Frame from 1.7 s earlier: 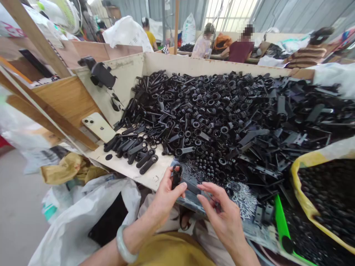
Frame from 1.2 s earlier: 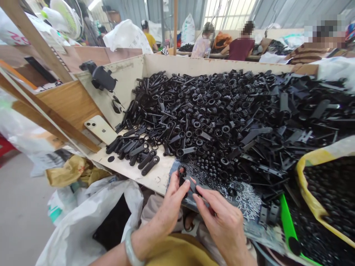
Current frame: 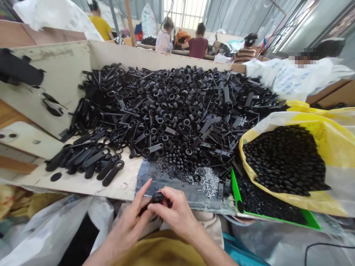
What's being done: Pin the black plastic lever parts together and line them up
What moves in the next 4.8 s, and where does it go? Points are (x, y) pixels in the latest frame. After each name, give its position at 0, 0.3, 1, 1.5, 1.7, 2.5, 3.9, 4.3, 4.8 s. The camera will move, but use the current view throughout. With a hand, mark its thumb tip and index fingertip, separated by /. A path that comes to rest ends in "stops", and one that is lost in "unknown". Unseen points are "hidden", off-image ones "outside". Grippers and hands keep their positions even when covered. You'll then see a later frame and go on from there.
black ring-ended lever: (155, 201) (112, 170) (122, 172) stops
black ring-ended lever: hidden hidden (139, 165) (124, 170) (137, 174) (163, 196) (167, 209) (157, 204) (154, 205)
small black round insert: hidden hidden hidden (173, 145) (177, 143) (167, 194) hidden hidden hidden
thin metal pin tool: (172, 157) (174, 153) (153, 176) (172, 140) (176, 137) hidden hidden hidden hidden
left hand: (150, 209)/(150, 184) (105, 167)/(107, 162) (146, 161)/(147, 157) (132, 164)/(132, 164) (141, 169)/(145, 168) (167, 202)/(173, 197) (167, 211)/(175, 203) (165, 212)/(164, 203) (164, 210)/(163, 202)
right hand: (149, 206)/(156, 209) (169, 157)/(165, 152) (152, 178)/(151, 179) (170, 146)/(170, 144) (174, 142)/(175, 140) (177, 192)/(165, 187) (170, 202)/(171, 196) (164, 194)/(159, 189) (161, 195)/(154, 191)

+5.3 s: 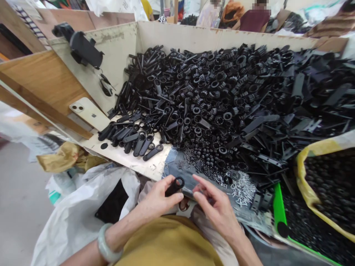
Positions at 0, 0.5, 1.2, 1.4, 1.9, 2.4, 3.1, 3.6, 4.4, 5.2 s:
black ring-ended lever: (174, 187) (184, 167) (170, 175) (170, 176) (170, 176) (175, 175) (176, 176) (182, 182) (188, 184) (183, 179)
thin metal pin tool: hidden (210, 180) (198, 179) (214, 185) (193, 182) (208, 173) (189, 178) hidden hidden (187, 188)
left hand: (184, 194)/(182, 191) (181, 168)/(181, 171) (180, 176)/(175, 181) (179, 177)/(175, 181) (185, 177)/(177, 181) (190, 176)/(184, 179) (191, 177)/(184, 182) (195, 180)/(188, 185) (193, 198)/(194, 190) (186, 180)/(188, 181)
right hand: (196, 191)/(192, 177) (209, 179)/(203, 178) (200, 181)/(197, 183) (206, 180)/(202, 181) (200, 182)/(193, 183) (192, 175)/(190, 176) (191, 178)/(189, 179) (196, 184)/(193, 181) (196, 184)/(192, 181) (196, 189)/(185, 179)

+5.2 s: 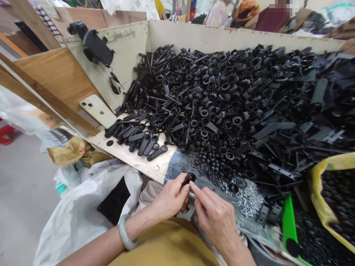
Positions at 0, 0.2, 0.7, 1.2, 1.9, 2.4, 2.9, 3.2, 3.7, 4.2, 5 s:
black ring-ended lever: (187, 183) (187, 180) (187, 179) (187, 179) (192, 183) (184, 177) (189, 181) (182, 180) (171, 176) (182, 178) (189, 178)
flat black lever plate: hidden hidden hidden hidden hidden hidden (285, 161) (210, 206) (186, 172) (192, 179) hidden
thin metal pin tool: (190, 193) (198, 190) hidden hidden hidden hidden (305, 163) (220, 202) (194, 168) (192, 178) (189, 197)
left hand: (189, 184)/(191, 185) (190, 183)/(190, 187) (190, 183)/(191, 185) (189, 183)/(190, 186) (194, 184)/(191, 185) (190, 178)/(185, 172) (192, 183)/(187, 179) (192, 177)/(186, 178) (187, 181)/(179, 164) (187, 171)/(189, 166) (196, 178)/(195, 174)
right hand: (200, 195)/(189, 183) (202, 195)/(194, 181) (200, 193)/(190, 184) (197, 189)/(187, 188) (199, 192)/(189, 187) (324, 183)/(313, 174) (307, 171)/(294, 168) (223, 205)/(215, 204) (191, 175)/(190, 164) (197, 194)/(192, 181) (192, 198)/(187, 184)

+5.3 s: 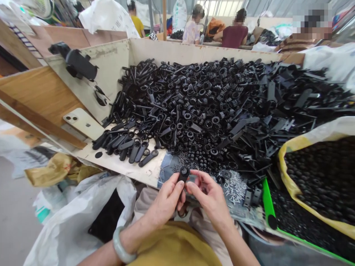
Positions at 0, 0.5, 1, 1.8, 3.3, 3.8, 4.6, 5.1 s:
black ring-ended lever: (148, 158) (148, 158) (148, 158) (135, 155) (140, 151) stops
black ring-ended lever: (183, 180) (186, 186) (183, 175) (146, 156) (146, 161) stops
black ring-ended lever: hidden hidden hidden hidden (160, 196) (158, 190) (156, 184) (171, 182)
thin metal pin tool: hidden hidden hidden (173, 139) hidden (207, 171) (192, 182) (188, 180)
left hand: (187, 181)/(190, 185) (185, 197)/(188, 185) (181, 185)/(181, 195) (147, 163)/(155, 154) (160, 202)/(168, 201) unknown
right hand: (187, 181)/(189, 175) (185, 186)/(187, 189) (185, 175)/(185, 175) (173, 142)/(175, 147) (206, 174)/(201, 171) (206, 169)/(202, 169) (195, 181)/(188, 174) (192, 181)/(185, 174)

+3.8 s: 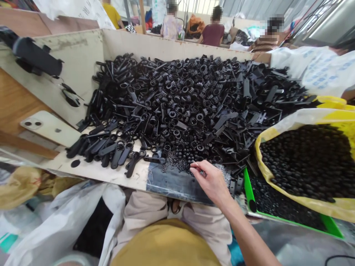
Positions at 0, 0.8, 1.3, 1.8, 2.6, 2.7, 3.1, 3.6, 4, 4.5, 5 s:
black ring-ended lever: (146, 195) (143, 188) (161, 183) (160, 179) (158, 179) (160, 181) (163, 188) (164, 186) (165, 183) (169, 181) (156, 183)
thin metal pin tool: (195, 168) (181, 180) (177, 179) (179, 180) (182, 183) (183, 183) (185, 182) (190, 178) (192, 167) (193, 154) (195, 141)
right hand: (194, 166)/(191, 166) (184, 179)/(177, 172) (181, 179)/(174, 173) (189, 182)/(182, 178) (189, 182)/(180, 178) (188, 182)/(179, 177) (189, 182)/(182, 184) (191, 179)/(185, 179) (185, 181)/(180, 181) (186, 178)/(181, 179) (192, 144)/(193, 148)

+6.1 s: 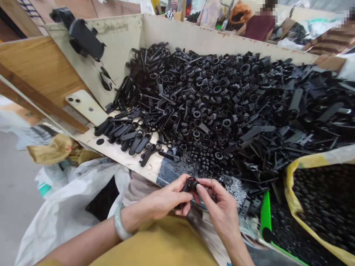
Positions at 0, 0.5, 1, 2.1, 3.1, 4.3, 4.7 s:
black ring-ended lever: (186, 189) (188, 191) (194, 200) (181, 196) (173, 207) (170, 173) (170, 176)
thin metal pin tool: hidden hidden hidden hidden hidden (190, 180) (201, 181)
left hand: (194, 199)/(195, 190) (198, 195)/(197, 197) (199, 206)/(198, 208) (186, 206)/(188, 197) (189, 211)/(188, 211) (181, 174)/(179, 178) (185, 179)/(181, 182)
right hand: (199, 185)/(196, 182) (201, 190)/(195, 190) (206, 207)/(201, 200) (190, 189)/(185, 184) (185, 201)/(178, 188) (196, 184)/(190, 185) (191, 181)/(188, 182)

